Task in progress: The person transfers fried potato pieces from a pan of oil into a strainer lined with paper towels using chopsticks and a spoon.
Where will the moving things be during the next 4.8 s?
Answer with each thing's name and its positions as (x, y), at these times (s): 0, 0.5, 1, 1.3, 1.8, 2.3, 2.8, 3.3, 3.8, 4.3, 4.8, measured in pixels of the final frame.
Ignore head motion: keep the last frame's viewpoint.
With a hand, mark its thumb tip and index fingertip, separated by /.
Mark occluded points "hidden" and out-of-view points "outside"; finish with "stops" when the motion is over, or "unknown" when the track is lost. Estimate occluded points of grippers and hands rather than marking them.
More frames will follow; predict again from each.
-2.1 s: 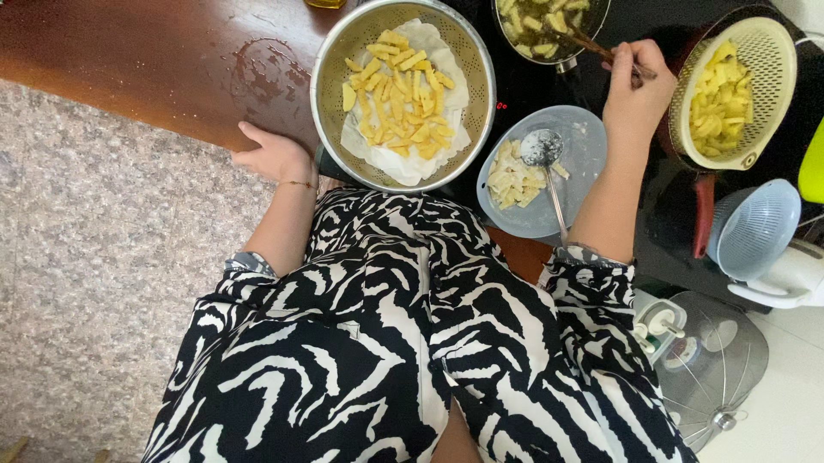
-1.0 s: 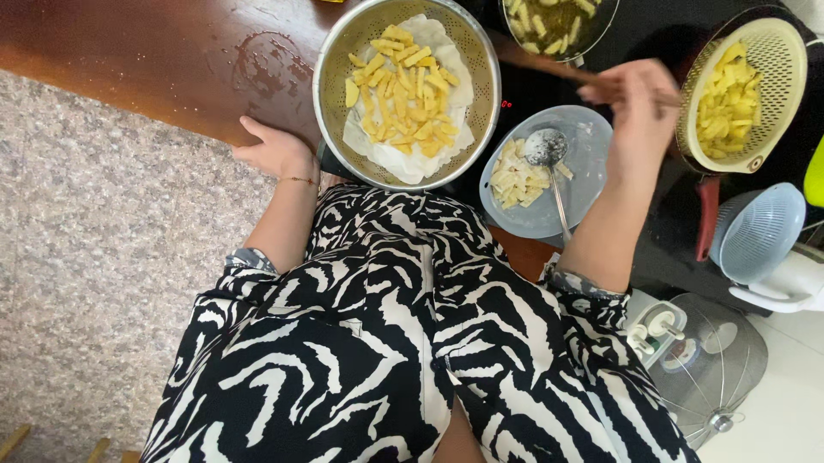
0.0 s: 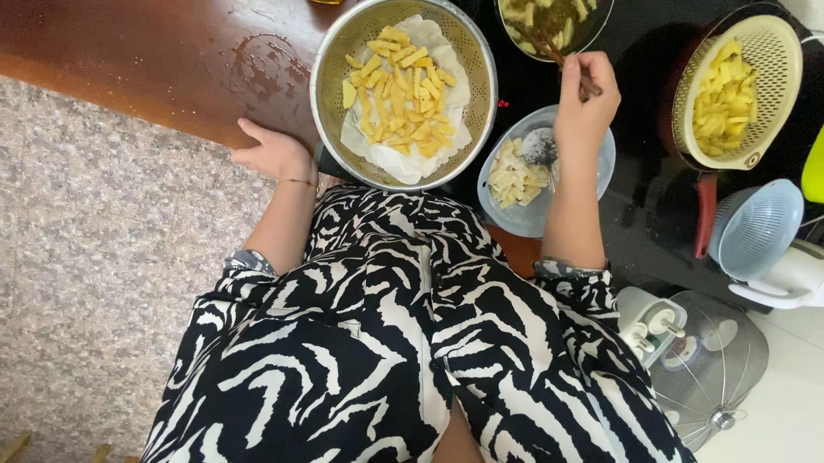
wooden chopsticks: (561, 60) (565, 50) (588, 44) (604, 47) (544, 93) (561, 43) (574, 40) (580, 26) (579, 23) (639, 28) (593, 36)
right hand: (575, 58)/(569, 75) (582, 43)/(573, 60) (620, 41)/(608, 57) (634, 49)/(625, 66) (591, 75)/(575, 90) (595, 46)/(581, 60) (603, 41)/(584, 50) (580, 11)/(567, 14) (581, 15)/(572, 21) (680, 35)/(643, 27) (598, 32)/(585, 38)

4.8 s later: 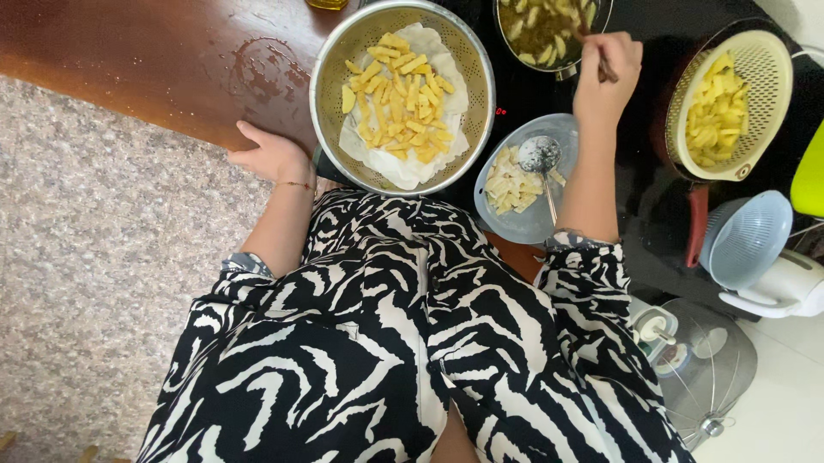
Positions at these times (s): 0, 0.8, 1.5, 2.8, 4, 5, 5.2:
wooden chopsticks: (590, 46) (566, 61) (586, 61) (581, 105) (618, 61) (477, 148) (525, 119)
right hand: (594, 43)/(581, 48) (569, 79)/(571, 85) (605, 85)/(597, 99) (598, 92)/(577, 103) (640, 50)/(628, 66) (474, 141)/(478, 154) (540, 103)/(529, 119)

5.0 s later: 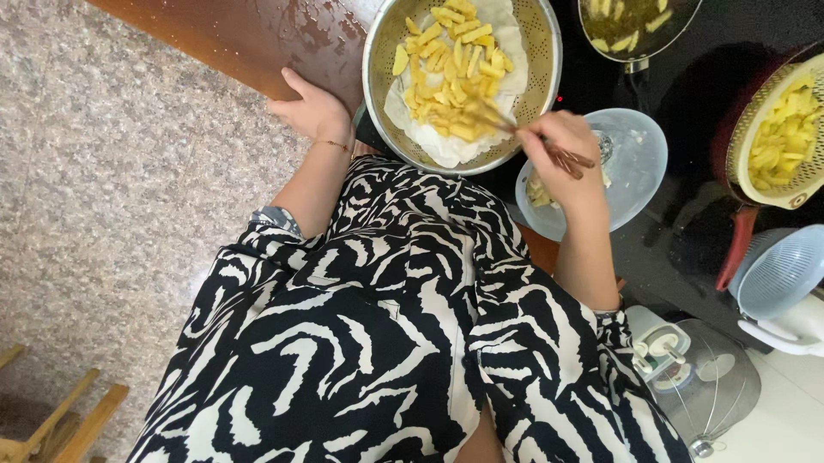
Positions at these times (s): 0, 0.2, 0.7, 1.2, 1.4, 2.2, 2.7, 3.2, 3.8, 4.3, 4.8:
wooden chopsticks: (528, 135) (587, 112) (646, 59) (655, 46) (669, 42) (673, 45) (682, 25) (679, 33) (672, 119) (540, 119) (551, 110)
right hand: (527, 128)/(527, 142) (609, 97)/(591, 112) (662, 40)/(644, 58) (685, 36)/(656, 46) (687, 25)/(663, 38) (697, 30)/(681, 54) (706, 19)/(691, 38) (693, 23)/(691, 46) (684, 98)/(674, 117) (544, 126)/(545, 132) (555, 115)/(557, 124)

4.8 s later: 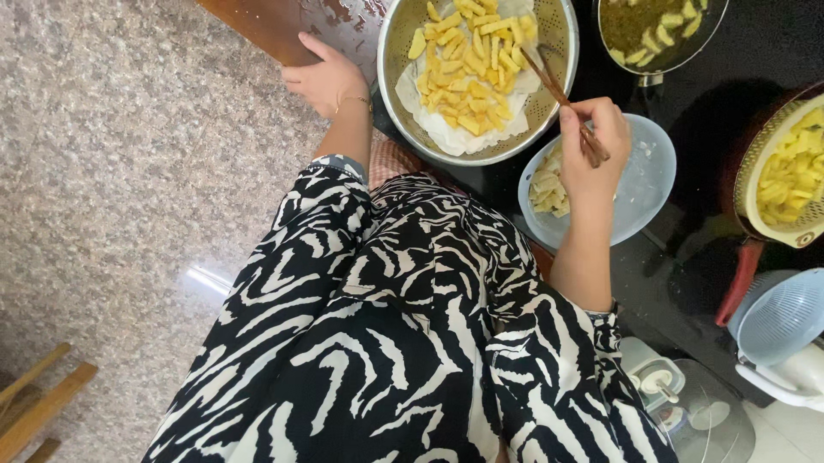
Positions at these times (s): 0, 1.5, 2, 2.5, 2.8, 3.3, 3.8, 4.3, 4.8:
wooden chopsticks: (564, 103) (779, 11) (736, 31) (510, 130) (652, 94) (694, 32) (684, 29) (729, 41) (596, 96)
right hand: (568, 108)/(569, 119) outside/(769, 3) (755, 28)/(742, 40) (506, 126)/(510, 142) (654, 73)/(632, 88) (705, 7)/(686, 7) (696, 6)/(683, 11) (758, 24)/(740, 45) (616, 86)/(610, 97)

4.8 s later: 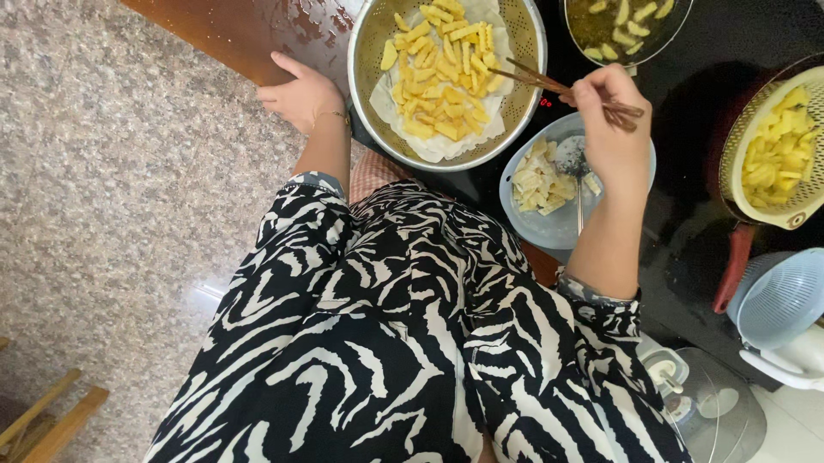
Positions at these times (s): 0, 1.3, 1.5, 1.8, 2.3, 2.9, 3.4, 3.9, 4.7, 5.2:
wooden chopsticks: (569, 94) (593, 116) (658, 96) (691, 86) (692, 69) (683, 57) (697, 55) (686, 40) (648, 33) (685, 41)
right hand: (587, 83)/(582, 94) (632, 97)/(613, 113) (720, 91)/(685, 99) (713, 73)/(703, 95) (713, 57)/(704, 77) (699, 49)/(699, 72) (717, 39)/(705, 68) (696, 24)/(682, 44) (661, 18)/(651, 32) (703, 22)/(688, 37)

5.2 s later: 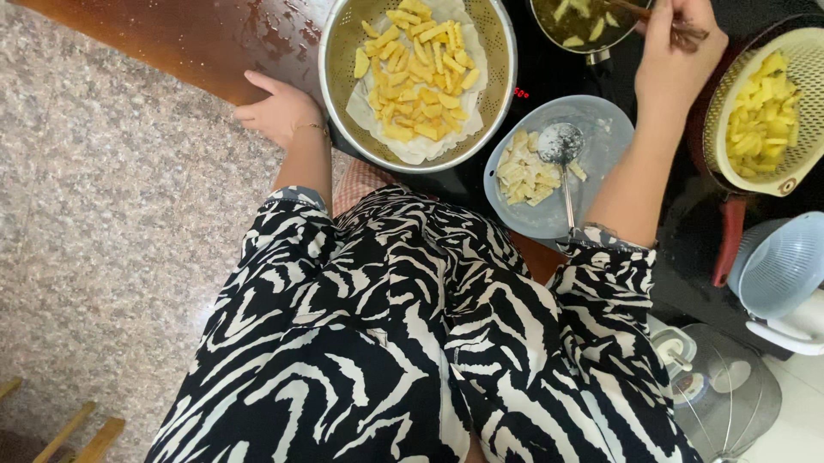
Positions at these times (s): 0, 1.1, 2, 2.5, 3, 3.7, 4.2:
wooden chopsticks: (651, 18) (427, 115) (648, 24) (635, 15) (685, 35) (586, 74) (646, 45)
right hand: outside/(654, 14) (436, 99)/(440, 121) (658, 5)/(675, 4) outside/(630, 10) (708, 19)/(696, 42) (604, 67)/(598, 79) (656, 23)/(647, 37)

